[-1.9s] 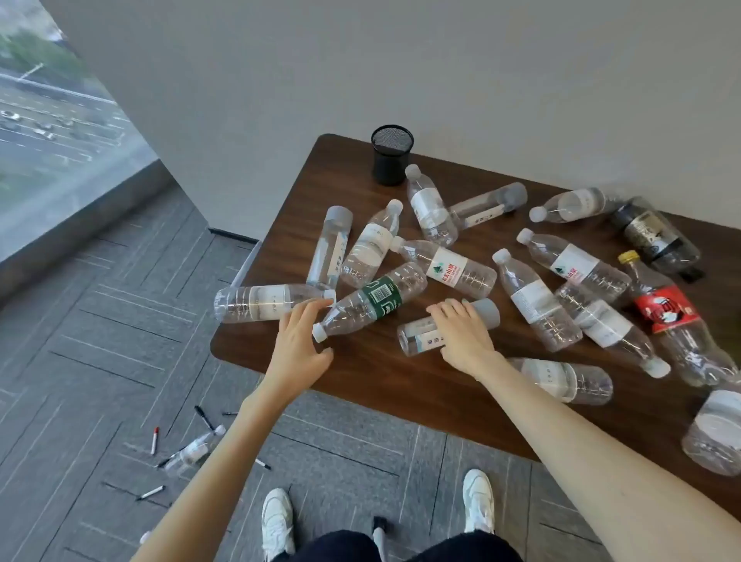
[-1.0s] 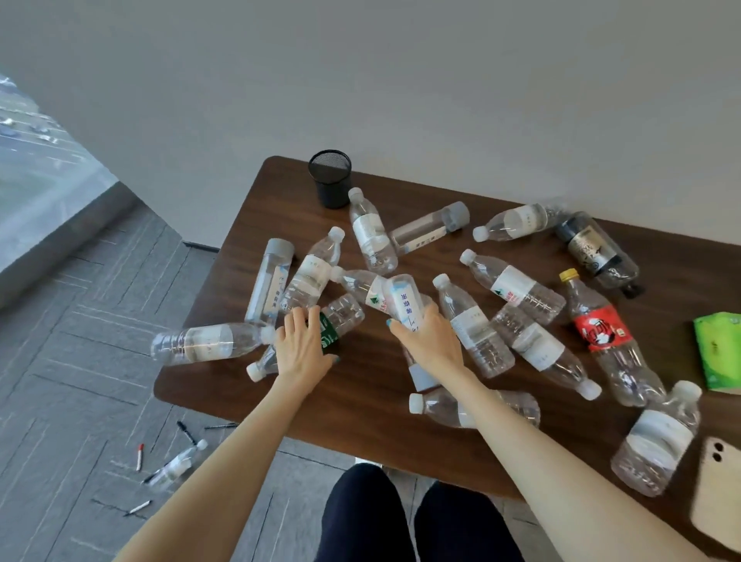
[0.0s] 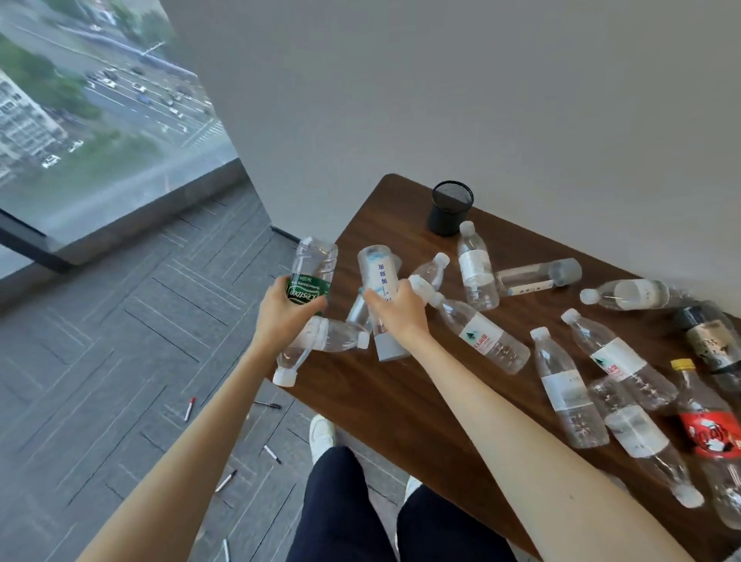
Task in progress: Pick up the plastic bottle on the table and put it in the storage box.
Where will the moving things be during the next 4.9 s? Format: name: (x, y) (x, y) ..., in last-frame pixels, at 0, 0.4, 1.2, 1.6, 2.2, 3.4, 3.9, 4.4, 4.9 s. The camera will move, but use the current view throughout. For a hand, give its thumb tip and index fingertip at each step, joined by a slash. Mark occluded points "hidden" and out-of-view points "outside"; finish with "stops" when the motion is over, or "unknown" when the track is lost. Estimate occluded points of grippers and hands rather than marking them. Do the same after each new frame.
green-label water bottle: (304, 304) (235, 238) (317, 296) stops
cylindrical bottle with grey cap: (383, 301) (220, 187) (188, 151) (164, 150) stops
clear white-label water bottle: (324, 336) (324, 336) (324, 336) (324, 336) (324, 336) (324, 336) (324, 336) (272, 322) (215, 259)
cylindrical bottle with grey cap: (368, 299) (368, 299) (368, 299) (368, 299) (368, 299) (380, 280) (376, 359) (351, 353) (286, 291)
left hand: (323, 300)/(305, 285) (252, 230)/(240, 223) (238, 232)/(241, 230) (220, 235)/(232, 233) (258, 246)/(271, 246) (301, 347)/(319, 295) (302, 392)/(330, 326) (282, 342)/(269, 318) (237, 278)/(226, 263)
right hand: (363, 286)/(387, 286) (284, 226)/(308, 232) (273, 235)/(298, 239) (276, 223)/(297, 223) (316, 249)/(309, 244) (363, 270)/(397, 260) (359, 345)/(391, 337) (330, 340)/(373, 325) (267, 281)/(297, 271)

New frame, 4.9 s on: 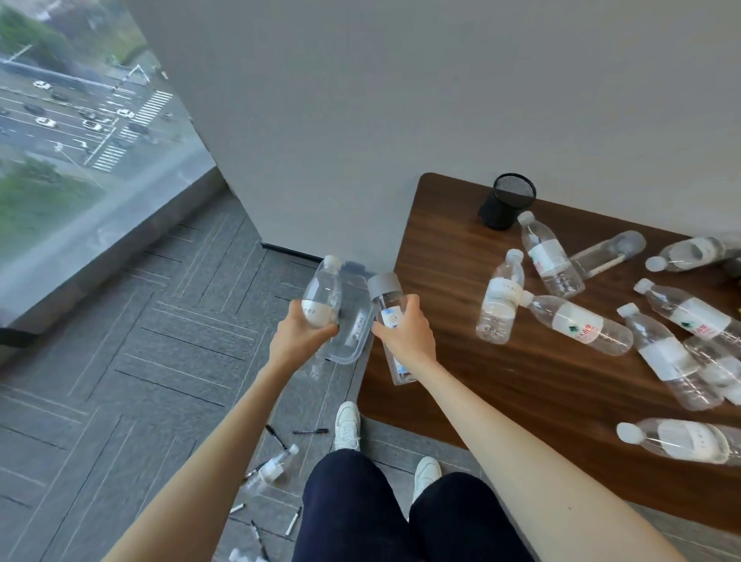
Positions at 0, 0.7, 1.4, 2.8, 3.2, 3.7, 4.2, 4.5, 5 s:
clear white-label water bottle: (318, 313) (333, 334) stops
cylindrical bottle with grey cap: (394, 328) (365, 299) (345, 307) stops
clear white-label water bottle: (501, 298) (501, 298) (501, 298) (510, 292) (494, 281) (448, 282) (384, 297) (340, 304) (306, 275)
water bottle with red and green logo: (577, 323) (577, 323) (577, 323) (577, 323) (576, 321) (554, 323) (454, 310) (413, 300) (372, 275)
left hand: (336, 326)/(312, 310) (302, 287)/(297, 277) (286, 278)/(299, 276) (544, 325)/(507, 262) (511, 308)/(489, 262) (469, 311)/(445, 268) (409, 324)/(379, 287) (366, 328)/(333, 297) (320, 296)/(293, 270)
right hand: (372, 322)/(399, 303) (344, 292)/(369, 286) (358, 266)/(353, 261) (601, 320)/(595, 314) (602, 319)/(604, 304) (556, 346)/(580, 308) (460, 333)/(476, 300) (415, 321)/(431, 286) (366, 293)/(388, 268)

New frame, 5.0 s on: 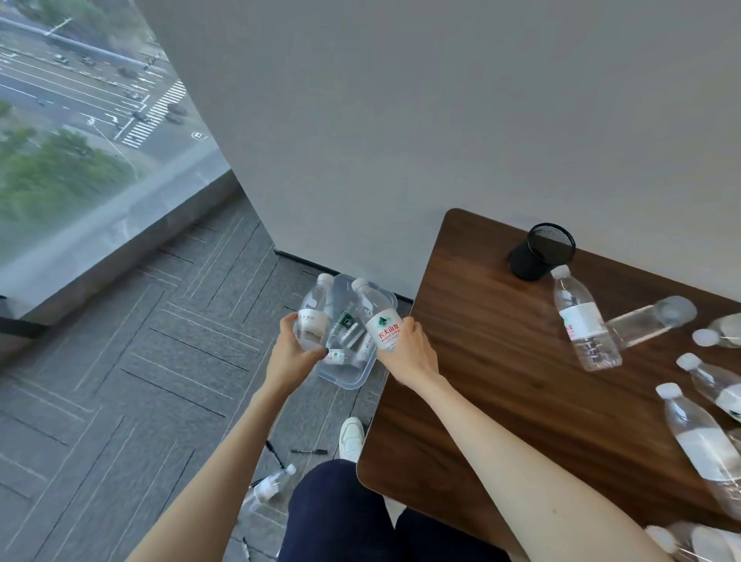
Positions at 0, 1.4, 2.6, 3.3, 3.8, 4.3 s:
clear white-label water bottle: (314, 321) (290, 372) (290, 372) (269, 391) (257, 397) (308, 364)
water bottle with red and green logo: (384, 327) (321, 350) hidden hidden hidden hidden
left hand: (327, 352)/(300, 317) (295, 331)/(307, 323) (242, 460)/(247, 448) (272, 423)/(273, 417) (269, 423)/(272, 417) (264, 400)/(269, 394)
right hand: (377, 350)/(403, 321) (362, 325)/(363, 319) (276, 430)/(279, 427) (286, 392)/(301, 383) (283, 395)/(286, 395) (313, 368)/(333, 370)

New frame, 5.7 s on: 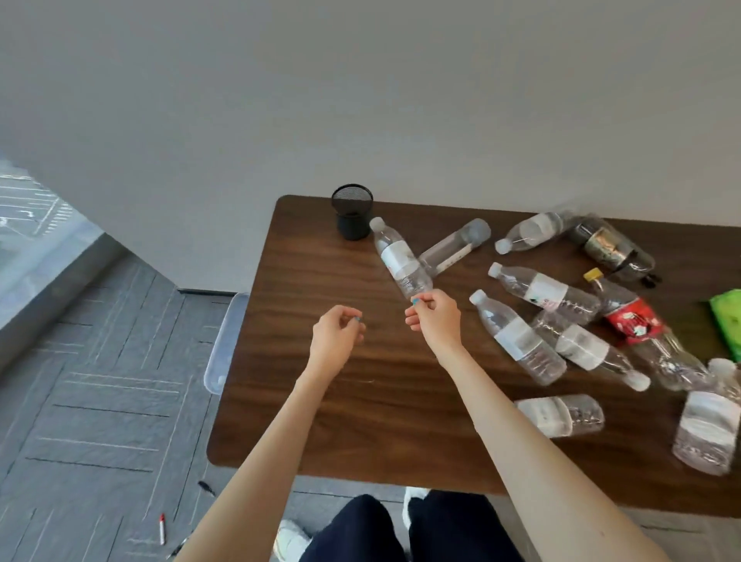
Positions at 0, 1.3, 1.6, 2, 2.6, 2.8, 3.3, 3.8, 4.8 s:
water bottle with red and green logo: (401, 260) (352, 273) (313, 293) (294, 312) (211, 336) (195, 331) (190, 313) (190, 313) hidden
cylindrical bottle with grey cap: (454, 247) (458, 241) (454, 246) (390, 290) (285, 315) (251, 310) (225, 306) (191, 310) hidden
left hand: (353, 321)/(361, 317) (366, 268)/(339, 240) (330, 282)/(295, 257) (311, 300)/(272, 277) (221, 325)/(175, 308) (201, 319)/(168, 308) (181, 304)/(159, 285) (145, 325)/(151, 315) (216, 299)/(225, 295)
right hand: (418, 298)/(413, 299) (447, 230)/(477, 253) (436, 242)/(473, 248) (371, 291)/(402, 284) (269, 321)/(296, 298) (239, 316)/(267, 294) (217, 305)/(248, 293) (187, 307)/(217, 296) (266, 301)/(259, 297)

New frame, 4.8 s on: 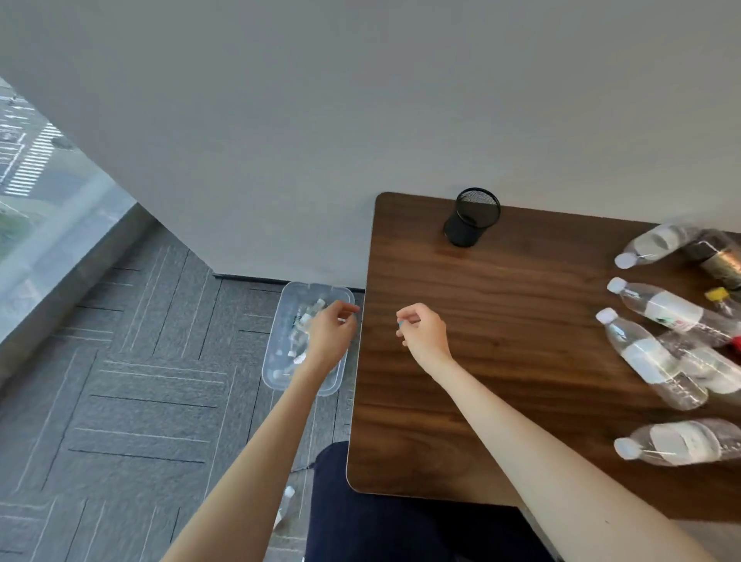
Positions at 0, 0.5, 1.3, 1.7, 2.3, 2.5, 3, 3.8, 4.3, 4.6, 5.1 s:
clear white-label water bottle: (651, 360) (651, 360) (646, 357) (655, 354) outside outside (739, 419) (512, 432) (371, 377) (339, 340) (333, 331)
clear white-label water bottle: (683, 443) (683, 443) (683, 443) (683, 443) (683, 443) (685, 448) (671, 460) (464, 516) (310, 442) (284, 392) (261, 340)
left hand: (352, 318)/(359, 313) (486, 352)/(495, 347) (582, 403)/(583, 395) (615, 423)/(605, 412) (711, 430)/(645, 474) (719, 424)/(651, 468) (699, 447)/(648, 460) (489, 506)/(441, 517) (337, 440)/(281, 436) (309, 390)/(260, 383) (276, 335)/(234, 320)
right hand: (405, 321)/(397, 316) (554, 349)/(545, 344) (644, 377)/(672, 341) (662, 377)/(677, 344) outside outside outside (522, 471)/(518, 411) (363, 404)/(375, 355) (329, 362)/(346, 321) (314, 339)/(341, 323)

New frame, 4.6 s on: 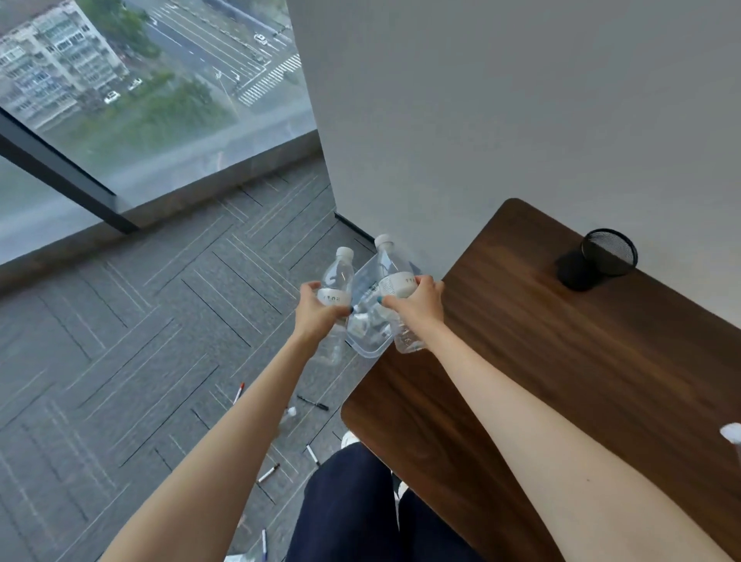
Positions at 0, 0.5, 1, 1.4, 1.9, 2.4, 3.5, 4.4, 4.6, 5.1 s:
clear white-label water bottle: (398, 291) (398, 283) (382, 287) (374, 246) hidden hidden hidden hidden hidden hidden
clear white-label water bottle: (333, 304) (340, 259) (346, 254) hidden hidden hidden hidden hidden hidden hidden
left hand: (352, 311)/(321, 285) (353, 259)/(329, 233) (327, 268)/(330, 258) (324, 264)/(331, 260) (357, 263)/(364, 262) (436, 300)/(447, 299) (655, 478)/(666, 480) outside outside outside
right hand: (380, 300)/(413, 279) (380, 279)/(408, 282) (370, 275)/(394, 291) (386, 246)/(407, 254) (409, 278)/(404, 272) (494, 323)/(487, 316) outside outside outside outside

